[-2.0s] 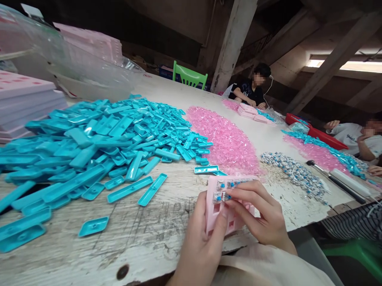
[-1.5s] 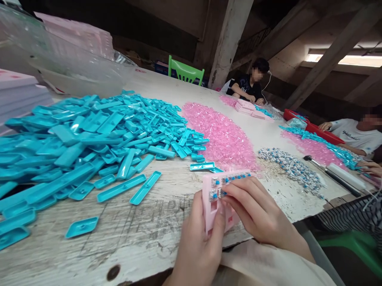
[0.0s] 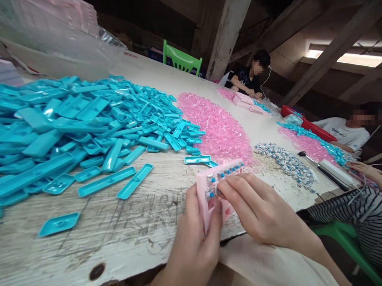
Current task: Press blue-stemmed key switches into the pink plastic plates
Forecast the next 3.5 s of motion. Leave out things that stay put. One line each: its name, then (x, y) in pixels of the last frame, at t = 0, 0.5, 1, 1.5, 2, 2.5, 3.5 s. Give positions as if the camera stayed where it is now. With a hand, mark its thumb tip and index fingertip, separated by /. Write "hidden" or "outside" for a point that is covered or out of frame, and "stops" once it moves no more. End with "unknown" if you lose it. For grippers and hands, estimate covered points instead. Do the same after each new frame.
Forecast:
pink plastic keyboard plate: (219, 195) (219, 200) (223, 212) (233, 218) (235, 223) (234, 221) (236, 217)
blue-stemmed key switch: (218, 191) (218, 199) (219, 207) hidden hidden hidden hidden
left hand: (216, 200)/(213, 186) (219, 204)/(218, 198) (222, 206)/(221, 206) (233, 228)/(224, 231) (232, 226)/(230, 219) (230, 222)/(230, 217) (234, 213)/(227, 216)
right hand: (228, 199)/(216, 186) (231, 206)/(217, 195) (232, 203)/(229, 195) (232, 236)/(228, 198) (232, 217)/(224, 208) (232, 221)/(226, 196) (227, 213)/(225, 205)

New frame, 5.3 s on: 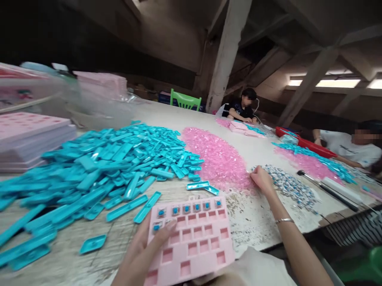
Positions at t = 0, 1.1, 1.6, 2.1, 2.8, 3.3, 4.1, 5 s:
pink plastic keyboard plate: (189, 238) (174, 224) (183, 231) (190, 236) (184, 233) (186, 235) (185, 234) (186, 239)
blue-stemmed key switch: hidden (166, 212) (169, 215) (173, 218) (173, 224) (174, 227) (176, 223) (174, 230)
blue-stemmed key switch: (254, 170) hidden hidden (191, 211) (182, 218) (186, 224) (186, 221) (185, 227)
right hand: (249, 171)/(252, 171) (183, 202)/(181, 195) unknown

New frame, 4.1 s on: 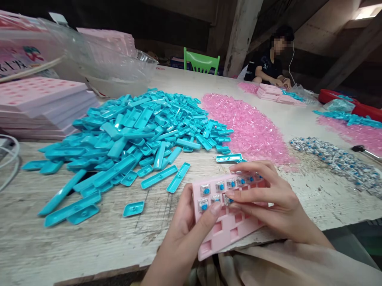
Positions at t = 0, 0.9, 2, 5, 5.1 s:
pink plastic keyboard plate: (230, 213) (231, 219) (233, 222) hidden hidden
blue-stemmed key switch: (216, 199) (215, 207) (219, 230) hidden hidden
blue-stemmed key switch: (228, 199) (227, 204) (233, 221) hidden hidden
left hand: (227, 197)/(216, 182) (239, 209)/(214, 197) (229, 220)/(217, 215) unknown
right hand: (235, 199)/(227, 200) (233, 208)/(226, 204) (249, 215)/(241, 220) (296, 196)/(333, 104) unknown

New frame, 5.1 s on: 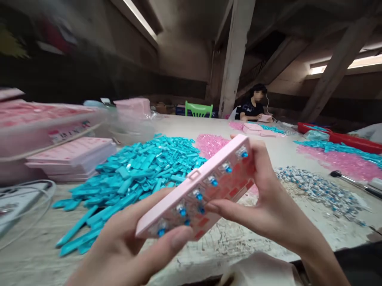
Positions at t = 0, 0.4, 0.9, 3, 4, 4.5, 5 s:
pink plastic keyboard plate: (200, 191) (198, 167) (186, 136) hidden (211, 216) (187, 246) (196, 242)
blue-stemmed key switch: (186, 221) hidden hidden hidden hidden (173, 227) (178, 228)
blue-stemmed key switch: (201, 209) hidden hidden hidden hidden (182, 226) (187, 225)
blue-stemmed key switch: hidden hidden hidden hidden hidden (278, 176) (231, 164)
left hand: (191, 226)/(202, 193) (205, 204)/(192, 175) (147, 148)/(174, 135) unknown
right hand: (208, 201)/(223, 151) (198, 170)/(235, 74) (157, 121)/(226, 93) unknown

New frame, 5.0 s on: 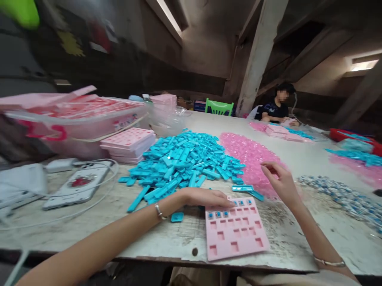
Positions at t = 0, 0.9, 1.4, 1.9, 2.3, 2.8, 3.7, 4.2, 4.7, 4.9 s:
pink plastic keyboard plate: (235, 229) (231, 194) (228, 194) (228, 196) (228, 196) (226, 196) (231, 224) (231, 222) (232, 225) (231, 225)
blue-stemmed key switch: (218, 214) (217, 188) (216, 187) (218, 191) (217, 191) (217, 188) (216, 212) stops
blue-stemmed key switch: (226, 214) (223, 184) (221, 185) (223, 188) (222, 188) (222, 187) (223, 210) stops
blue-stemmed key switch: (263, 165) (243, 157) (237, 170) (234, 174) (237, 171) (225, 182) (228, 207) stops
left hand: (239, 207)/(223, 213) (230, 179)/(228, 184) (226, 178)/(225, 181) (229, 181)/(226, 182) (229, 182)/(227, 183) (228, 181)/(225, 183) (228, 197)/(228, 204) (227, 200)/(229, 201) (226, 197)/(230, 200) (226, 197)/(230, 201)
right hand: (263, 166)/(261, 165) (244, 156)/(243, 161) (238, 167)/(238, 167) (235, 172)/(234, 171) (238, 170)/(238, 170) (227, 184)/(224, 185) (229, 208)/(229, 211) (229, 208)/(230, 212) (234, 209)/(233, 215) (231, 210)/(233, 216)

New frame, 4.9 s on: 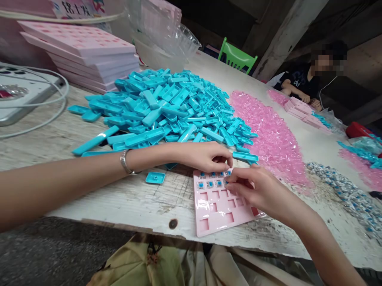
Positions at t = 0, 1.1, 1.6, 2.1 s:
pink plastic keyboard plate: (226, 203) (241, 185) (255, 187) (247, 177)
left hand: (227, 169)/(230, 174) (251, 173)/(253, 159) (268, 237)/(262, 169) (249, 181)/(249, 163)
right hand: (229, 186)/(231, 194) (260, 174)/(262, 168) (258, 185)/(260, 173) (247, 172)/(254, 165)

